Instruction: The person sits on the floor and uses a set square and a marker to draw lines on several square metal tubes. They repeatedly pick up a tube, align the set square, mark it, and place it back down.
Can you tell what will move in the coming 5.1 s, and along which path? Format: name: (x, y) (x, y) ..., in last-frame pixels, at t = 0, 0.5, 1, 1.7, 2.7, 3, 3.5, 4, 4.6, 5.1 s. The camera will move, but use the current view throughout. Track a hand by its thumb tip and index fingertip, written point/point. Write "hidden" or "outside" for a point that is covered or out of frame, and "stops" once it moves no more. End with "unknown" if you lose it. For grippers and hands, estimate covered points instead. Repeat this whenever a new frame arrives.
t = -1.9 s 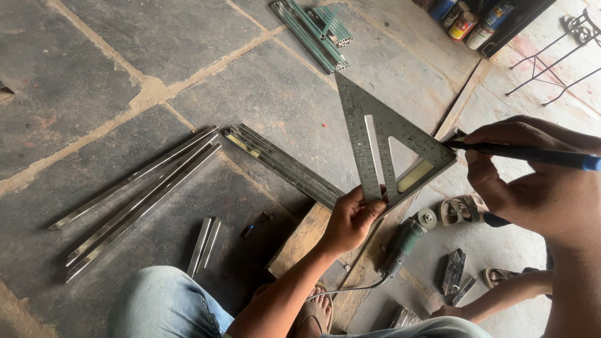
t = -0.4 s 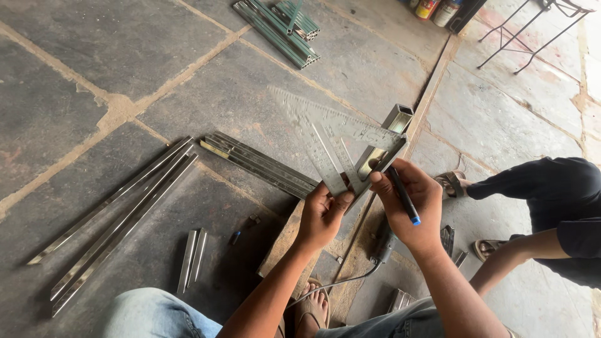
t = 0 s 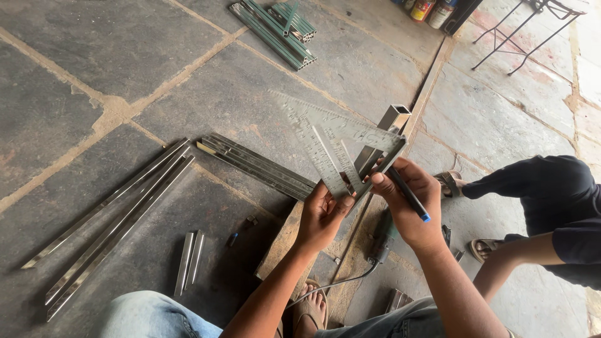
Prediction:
triangular metal set square: (338, 141) (422, 131) (473, 115) (435, 174) (325, 199) (332, 167) (330, 172) (326, 173) (321, 176) (319, 173)
black marker with blue end: (408, 192) (467, 191) (483, 196) (415, 229) (419, 214) (410, 222) (396, 223) (398, 223) (433, 217) (363, 182)
shiny square metal tube: (362, 169) (343, 188) (341, 180) (323, 182) (290, 196) (298, 194) (294, 202) (287, 199) stops
left hand: (349, 199)/(352, 189) (346, 192)/(350, 178) (340, 187)/(343, 174) (331, 194)/(326, 173) (282, 185)/(298, 173) (289, 187)/(309, 184) (287, 164)/(310, 170) (283, 156)/(305, 169) (281, 156)/(302, 174) (278, 159)/(301, 175)
right hand: (376, 177)/(376, 164) (440, 178)/(440, 174) (443, 182)/(469, 175) (390, 197)/(401, 195) (398, 194)/(404, 189) (392, 194)/(397, 190) (379, 200)/(381, 196) (381, 200)/(383, 195) (441, 201)/(432, 189) (352, 179)/(364, 171)

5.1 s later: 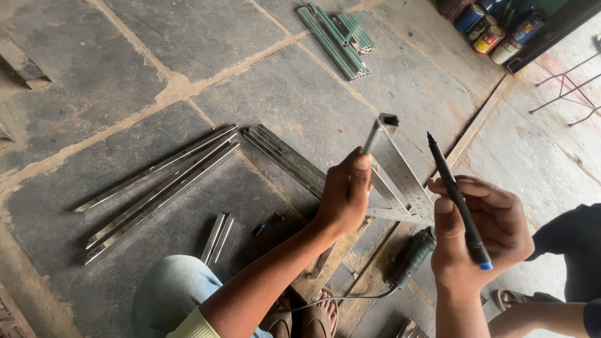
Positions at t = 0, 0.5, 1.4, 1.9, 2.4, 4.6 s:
triangular metal set square: (394, 183) (389, 187) (392, 188) (384, 189) (434, 177) (475, 207)
black marker with blue end: (458, 201) (435, 200) (452, 202) (446, 207) (495, 227) (519, 210)
shiny square metal tube: (349, 202) (352, 202) (350, 206) (344, 203) (344, 189) (214, 226)
left hand: (359, 161)/(370, 181) (360, 166)/(369, 187) (360, 166)/(369, 187) (343, 163)/(363, 180) (332, 160)/(363, 161) (264, 197)/(263, 182)
right hand: (448, 196)/(460, 190) (426, 189)/(433, 188) (437, 185)/(447, 177) (424, 199)/(424, 184) (462, 209)/(458, 207) (499, 231)/(504, 229)

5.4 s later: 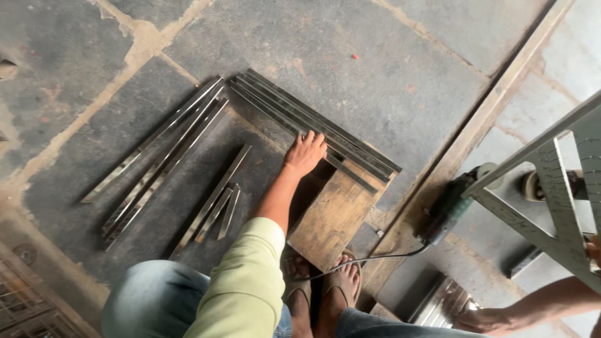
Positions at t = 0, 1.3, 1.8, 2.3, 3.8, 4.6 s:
triangular metal set square: (554, 192) (516, 211) (507, 208) (491, 200) (490, 228) (478, 268)
black marker with blue end: hidden outside outside (588, 295) (589, 230) (548, 265)
shiny square metal tube: (302, 139) (409, 246) (390, 240) (398, 224) (408, 235) (382, 281)
left hand: (330, 149)/(324, 142) (424, 298)/(441, 207) (409, 223)/(402, 223) (403, 218)/(416, 211) (407, 247)/(435, 222) (435, 268)/(440, 255)
right hand: (572, 227)/(583, 214) (561, 265)/(571, 248) (542, 248)/(555, 235) (535, 257)/(542, 234) (504, 224)/(551, 191) (465, 256)/(517, 219)

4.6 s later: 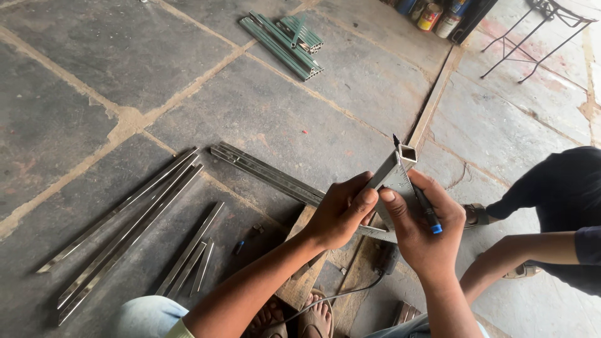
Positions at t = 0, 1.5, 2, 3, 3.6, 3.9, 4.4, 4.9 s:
triangular metal set square: (393, 199) (377, 194) (375, 194) (376, 192) (379, 193) (377, 195) (373, 196) (363, 191)
black marker with blue end: (419, 190) (433, 200) (425, 197) (442, 205) (427, 199) (426, 198) (441, 193) (425, 218)
shiny square metal tube: (349, 218) (332, 204) (332, 203) (333, 201) (333, 202) (332, 204) (328, 205) (315, 197)
left hand: (371, 193)/(377, 205) (352, 176)/(353, 195) (351, 175)/(352, 194) (348, 175)/(354, 192) (350, 178)/(355, 194) (346, 179)/(364, 183) (344, 174)/(351, 192) (302, 165)/(339, 174)
right hand: (385, 193)/(404, 175) (419, 184)/(432, 185) (412, 181)/(424, 182) (427, 189)/(437, 191) (413, 184)/(423, 180) (414, 186)/(421, 180) (433, 190)/(432, 178) (381, 204)/(386, 195)

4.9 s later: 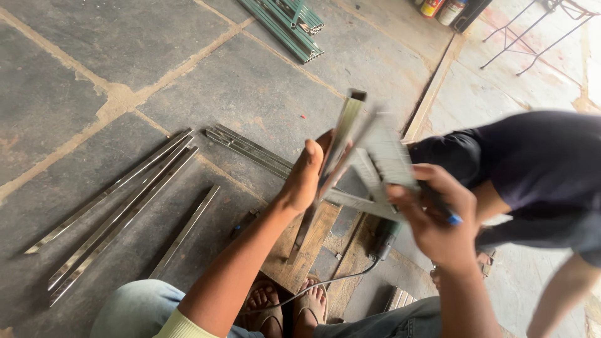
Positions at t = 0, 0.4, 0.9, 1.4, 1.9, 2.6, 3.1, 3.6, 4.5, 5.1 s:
triangular metal set square: (374, 174) (365, 217) (394, 170) (389, 160) (375, 150) (385, 153) (380, 154) (380, 156) (383, 159) (381, 162)
black marker with blue end: (438, 202) (383, 234) (388, 191) (379, 179) (413, 179) (461, 180) (439, 159) (431, 164) (434, 171) (462, 161)
left hand: (313, 145)/(348, 156) (325, 137)/(349, 149) (323, 149)/(347, 185) (341, 160)/(341, 165) (342, 162)/(346, 158) (346, 168)/(348, 167) (342, 167)/(342, 168) (341, 170)/(340, 170) (343, 171)/(341, 171) (342, 171)/(345, 172)
right hand: (393, 187)/(398, 178) (362, 240)/(373, 227) (377, 200)/(372, 199) (373, 187)/(360, 181) (377, 186)/(391, 176) (438, 178)/(451, 177) (421, 152)/(428, 149) (404, 152)/(414, 148) (400, 155)/(412, 152) (438, 153)/(445, 149)

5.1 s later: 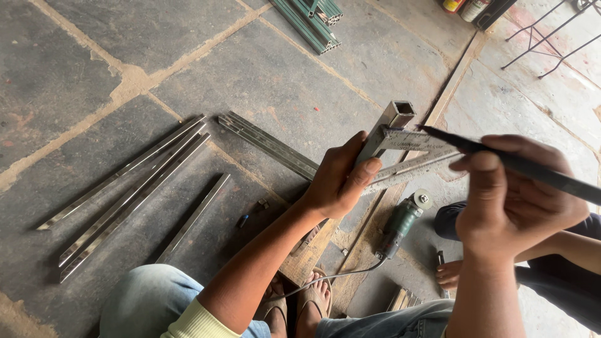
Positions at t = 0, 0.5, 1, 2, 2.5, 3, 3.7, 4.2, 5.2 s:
triangular metal set square: (413, 158) (400, 160) (455, 166) (423, 133) (398, 142) (391, 155) (360, 153) (423, 100) (356, 169)
black marker with blue end: (512, 161) (463, 149) (549, 173) (443, 187) (452, 176) (429, 195) (397, 179) (453, 156) (396, 197)
shiny square metal tube: (349, 178) (344, 176) (335, 168) (323, 174) (322, 170) (327, 173) (321, 175) (329, 171) (330, 185)
left hand: (372, 165)/(372, 167) (354, 158)/(365, 164) (337, 142)/(353, 144) (366, 163)/(366, 147) (361, 151)/(354, 151) (330, 136)/(364, 129) (336, 130)/(348, 145) (335, 130)/(356, 154) (350, 143)/(370, 154)
right hand: (485, 151)/(491, 147) (427, 161)/(447, 137) (498, 179)/(527, 168) (409, 178)/(426, 170) (434, 173)/(430, 146) (402, 199)/(405, 190) (386, 178)/(386, 178) (422, 145)/(428, 148) (391, 171)/(377, 166)

